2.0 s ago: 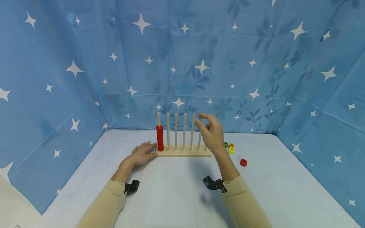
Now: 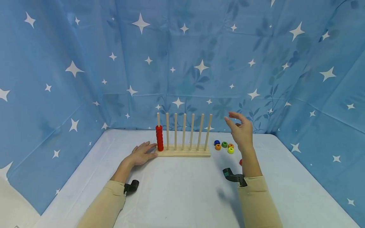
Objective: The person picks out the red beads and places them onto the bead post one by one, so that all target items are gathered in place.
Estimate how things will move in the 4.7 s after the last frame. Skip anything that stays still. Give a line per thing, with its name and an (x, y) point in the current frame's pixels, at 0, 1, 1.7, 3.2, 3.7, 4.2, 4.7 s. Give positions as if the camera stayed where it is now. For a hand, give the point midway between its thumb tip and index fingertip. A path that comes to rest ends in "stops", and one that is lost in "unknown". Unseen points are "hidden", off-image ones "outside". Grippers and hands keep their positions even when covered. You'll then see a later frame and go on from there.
right hand: (230, 115) (237, 119) (238, 129) (242, 142) (242, 147) (243, 152) (244, 159)

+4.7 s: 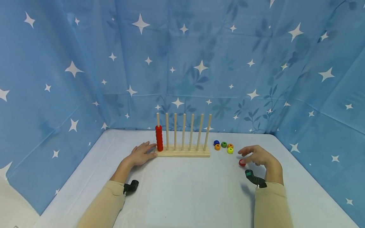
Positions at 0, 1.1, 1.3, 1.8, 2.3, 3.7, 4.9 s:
red wooden bead: (242, 163) (241, 161) (239, 156) (232, 143) (225, 133) (214, 127) (195, 126)
right hand: (243, 159) (242, 162) (240, 158) (233, 144) (226, 135) (214, 128) (196, 126)

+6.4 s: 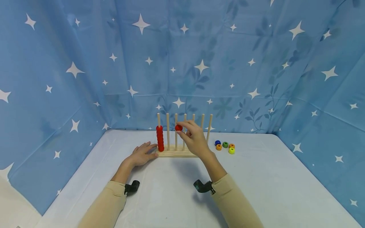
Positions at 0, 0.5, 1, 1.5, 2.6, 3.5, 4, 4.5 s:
red wooden bead: (179, 128) (175, 125) (170, 118) (168, 116) (163, 111) (160, 112) stops
right hand: (179, 128) (175, 125) (171, 119) (169, 116) (163, 111) (160, 111) stops

